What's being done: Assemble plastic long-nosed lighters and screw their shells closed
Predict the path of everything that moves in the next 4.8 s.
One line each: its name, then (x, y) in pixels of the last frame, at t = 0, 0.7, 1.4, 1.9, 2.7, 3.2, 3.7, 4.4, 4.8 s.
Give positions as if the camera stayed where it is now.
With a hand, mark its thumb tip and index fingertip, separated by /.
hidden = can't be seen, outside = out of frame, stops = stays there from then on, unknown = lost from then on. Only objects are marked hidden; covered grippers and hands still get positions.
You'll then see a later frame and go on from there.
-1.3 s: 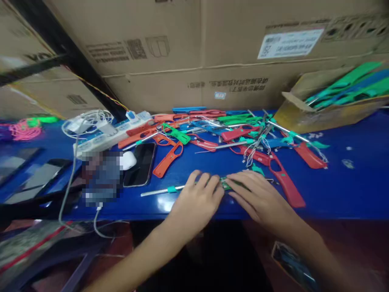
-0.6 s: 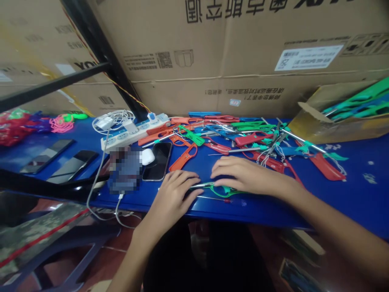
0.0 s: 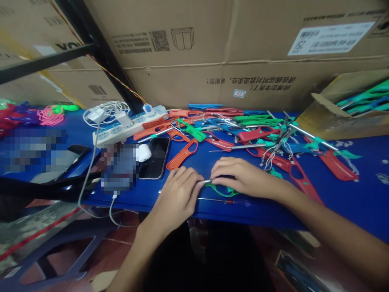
green long-nosed lighter body: (221, 187) (221, 186) (219, 187) (219, 186) (230, 186) (232, 185) (236, 186) stops
red lighter shell half: (305, 185) (305, 185) (305, 185) (305, 185) (305, 185) (305, 185) (328, 198) (328, 193) (328, 193)
left hand: (203, 184)/(204, 185) (204, 186)/(209, 183) (204, 186)/(208, 183) (204, 185)/(207, 184) (204, 188)/(204, 182) (206, 189)/(210, 181) (204, 188)/(213, 184) (210, 184)/(216, 188) (212, 184)/(216, 184)
right hand: (213, 183)/(211, 185) (211, 183)/(213, 182) (210, 185)/(210, 186) (209, 183)/(208, 184) (203, 137)/(202, 131) (312, 165)/(308, 160) (300, 175)/(296, 171) (254, 194)/(244, 182) (253, 192)/(244, 183)

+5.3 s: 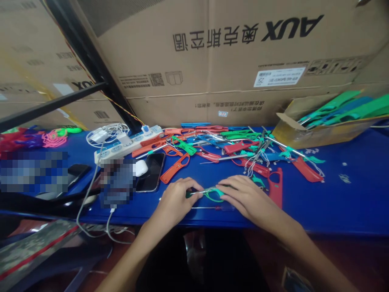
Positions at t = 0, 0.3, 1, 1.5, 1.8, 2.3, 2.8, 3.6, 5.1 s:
green lighter shell cover: hidden hidden hidden hidden (234, 134) (234, 134) (234, 134) (228, 136) (225, 187)
left hand: (201, 193)/(203, 193) (200, 193)/(203, 194) (198, 195)/(213, 189) (201, 195)/(211, 185) (198, 192)/(202, 190) (201, 191)/(202, 193) (200, 191)/(202, 193) (199, 191)/(203, 191) (196, 189)/(198, 181)
right hand: (223, 198)/(214, 191) (224, 197)/(217, 191) (223, 197)/(218, 189) (224, 197)/(220, 191) (223, 196)/(220, 191) (223, 197)/(220, 192) (223, 196)/(219, 191) (229, 135)/(229, 138) (242, 186)/(238, 179)

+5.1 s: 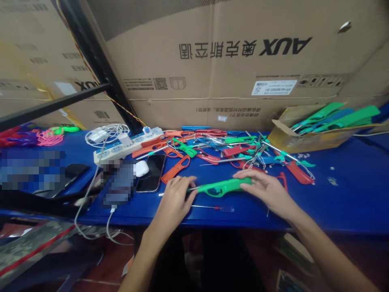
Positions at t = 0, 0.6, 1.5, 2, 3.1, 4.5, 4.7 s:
right hand: (241, 186)/(238, 180) (238, 197)/(231, 186) (238, 192)/(230, 182) (238, 192)/(229, 183) (237, 193)/(231, 185) stops

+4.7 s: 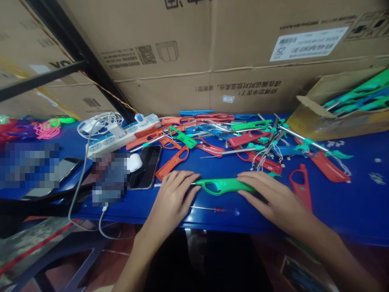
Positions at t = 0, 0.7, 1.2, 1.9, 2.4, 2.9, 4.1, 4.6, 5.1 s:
green long-nosed lighter body: (220, 189) (221, 189) (221, 188) (225, 187) (226, 185) stops
green lighter shell cover: (225, 186) (226, 186) (226, 186) (236, 169) (238, 164) (237, 167) (297, 202) (241, 214) (240, 211)
left hand: (198, 188)/(202, 177) (200, 184)/(202, 181) (202, 185)/(203, 181) (197, 181)/(200, 176) (200, 184)/(203, 184) (201, 184)/(205, 181) (196, 186)/(212, 180) stops
right hand: (243, 192)/(237, 182) (242, 192)/(238, 184) (244, 193)/(240, 182) (256, 181)/(251, 169) (258, 179)/(255, 167) (253, 179)/(251, 166) (263, 183)/(258, 171) (237, 192)/(230, 182) (252, 189)/(231, 185)

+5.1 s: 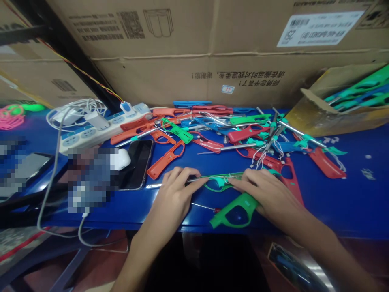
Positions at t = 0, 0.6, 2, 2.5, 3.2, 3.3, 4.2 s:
green lighter shell cover: (239, 211) (289, 199) (227, 183) stops
left hand: (194, 185)/(210, 179) (194, 185)/(207, 178) (200, 183)/(203, 179) stops
right hand: (252, 187)/(230, 183) (264, 188)/(262, 167) (232, 191)/(224, 173) (234, 188)/(225, 174) (234, 189)/(224, 175) (234, 189)/(224, 175) (230, 189)/(224, 173)

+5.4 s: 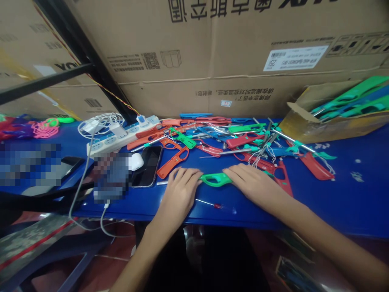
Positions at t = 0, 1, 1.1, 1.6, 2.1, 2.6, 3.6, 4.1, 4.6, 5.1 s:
green lighter shell cover: (222, 178) (221, 180) (222, 179) (230, 165) (224, 164) (228, 165) stops
green lighter shell cover: (244, 128) (244, 128) (244, 128) (244, 128) (244, 128) (241, 128) (226, 181) (228, 183) (227, 177) (226, 180)
left hand: (201, 181)/(205, 176) (200, 182)/(203, 178) (200, 182)/(202, 176) (200, 182)/(203, 179) (198, 182)/(202, 182) (199, 181)/(201, 177) (204, 184)/(210, 170) (204, 185)/(215, 181) (201, 179)/(203, 170) (202, 181)/(205, 177)
right hand: (235, 178)/(225, 172) (226, 186)/(224, 172) (227, 185)/(225, 170) (233, 170)/(234, 161) (216, 156)/(215, 148) (244, 127)/(235, 125) (241, 184)/(232, 173) (240, 189)/(225, 178) (240, 183)/(234, 171) (238, 185)/(233, 174)

